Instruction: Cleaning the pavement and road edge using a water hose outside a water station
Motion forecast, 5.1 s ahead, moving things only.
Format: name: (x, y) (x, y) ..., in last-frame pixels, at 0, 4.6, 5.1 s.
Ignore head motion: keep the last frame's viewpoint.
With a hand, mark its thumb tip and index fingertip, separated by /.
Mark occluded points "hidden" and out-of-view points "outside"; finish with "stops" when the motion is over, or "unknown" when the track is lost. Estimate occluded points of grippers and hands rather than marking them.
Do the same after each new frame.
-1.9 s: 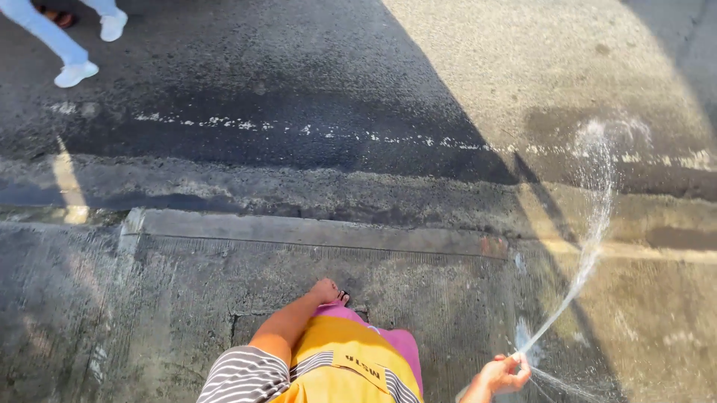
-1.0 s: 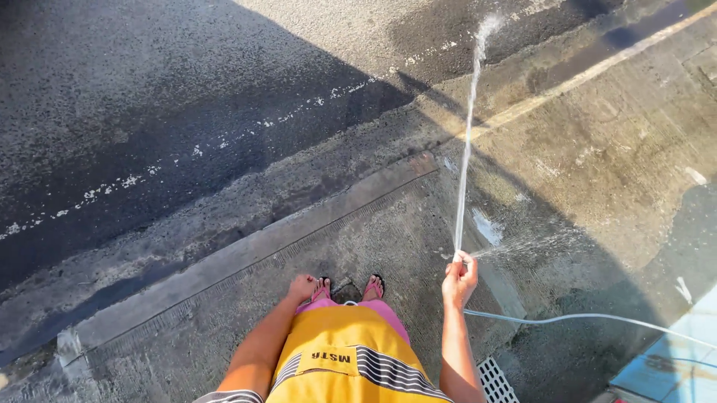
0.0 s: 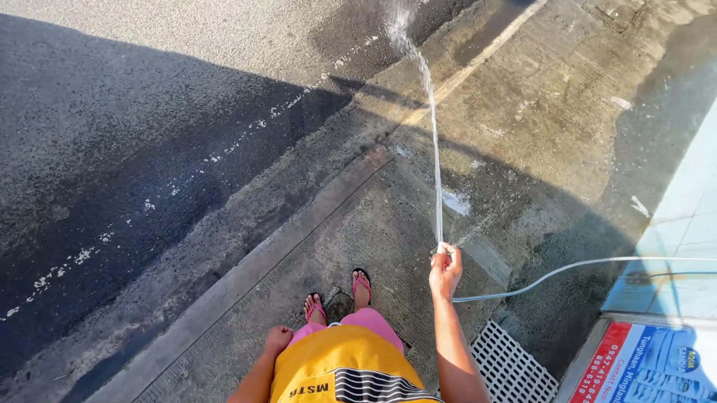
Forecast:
thin pale water hose: (571, 265) (635, 257) (613, 262)
right hand: (442, 248)/(441, 242) (471, 251)/(469, 247) (486, 257)/(487, 253)

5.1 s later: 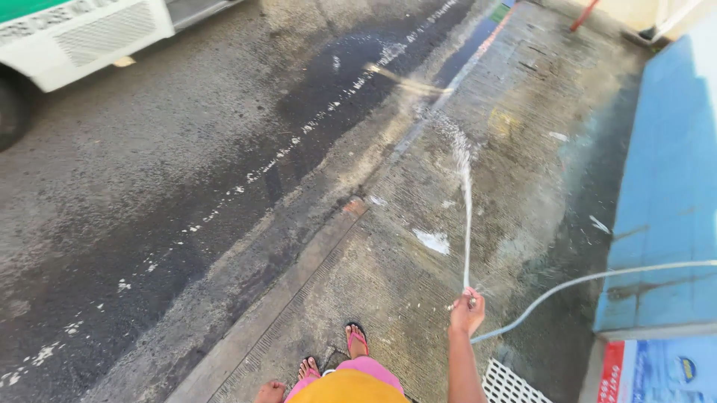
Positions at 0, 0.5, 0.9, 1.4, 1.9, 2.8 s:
thin pale water hose: (577, 281) (555, 301) (549, 308) (555, 292) (543, 283) (531, 287)
right hand: (465, 293)/(466, 289) (445, 286)/(446, 282) (425, 279)/(431, 274) (394, 286)/(385, 301) (392, 281)/(386, 298) (375, 278)/(370, 289)

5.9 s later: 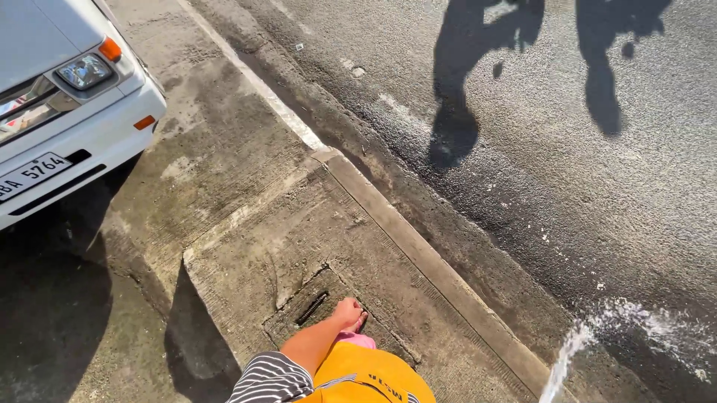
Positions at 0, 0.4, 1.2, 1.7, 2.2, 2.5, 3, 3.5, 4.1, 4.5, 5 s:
right hand: (530, 391)/(528, 384) outside outside outside outside/(493, 398) outside/(500, 402) outside outside outside outside outside

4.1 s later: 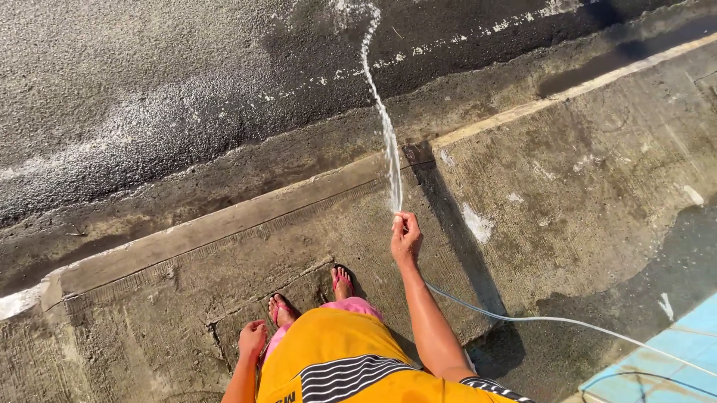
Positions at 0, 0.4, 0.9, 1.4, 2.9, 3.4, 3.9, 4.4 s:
thin pale water hose: (560, 319) (563, 319) (567, 328) (563, 317) (353, 234) (343, 235) (338, 242) (347, 235)
left hand: (264, 318)/(268, 318) (264, 317)/(268, 317) (266, 320)/(270, 319) (329, 274)/(331, 266) (373, 261)/(379, 255) (314, 225)/(316, 224) (307, 219)/(311, 210) (288, 224)/(285, 209)
right hand: (398, 216)/(395, 213) (400, 219)/(397, 217) (417, 222)/(414, 220) (400, 220)/(396, 217) (351, 233)/(345, 225) (342, 235)/(339, 230) (336, 240)/(332, 234) (347, 233)/(342, 227)

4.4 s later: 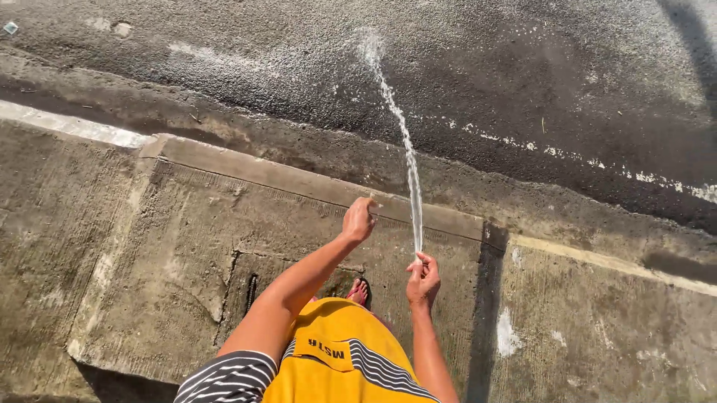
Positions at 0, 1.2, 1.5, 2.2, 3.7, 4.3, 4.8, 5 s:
thin pale water hose: (417, 262) (372, 264) (376, 268) (370, 275) (348, 313) (331, 310) (320, 321) (321, 324)
left hand: (370, 220)/(376, 206) (282, 265)/(287, 264) (257, 274)/(265, 267) (250, 310)/(238, 299) (226, 365)/(231, 362) (235, 349)/(233, 359) (236, 356)/(237, 352) (236, 356)/(238, 350)
right hand: (418, 261)/(417, 253) (372, 260)/(368, 257) (378, 263)/(374, 259) (371, 271)/(365, 266) (348, 311)/(346, 305) (329, 307)/(327, 303) (320, 318)/(315, 314) (321, 320)/(315, 317)

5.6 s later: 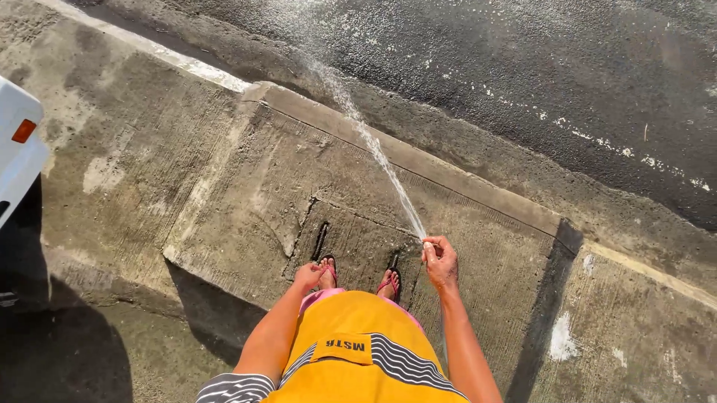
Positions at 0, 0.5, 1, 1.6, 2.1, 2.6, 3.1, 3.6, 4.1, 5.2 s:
thin pale water hose: (427, 245) (442, 248) (457, 249) outside outside outside outside outside outside outside
right hand: (427, 243)/(423, 239) (443, 247)/(440, 244) (459, 245)/(455, 242) (440, 241)/(436, 238) (425, 240)/(420, 237) (460, 263)/(457, 259) (490, 287)/(487, 283) (502, 292)/(501, 289) (549, 304)/(548, 302) (547, 336)/(543, 335)

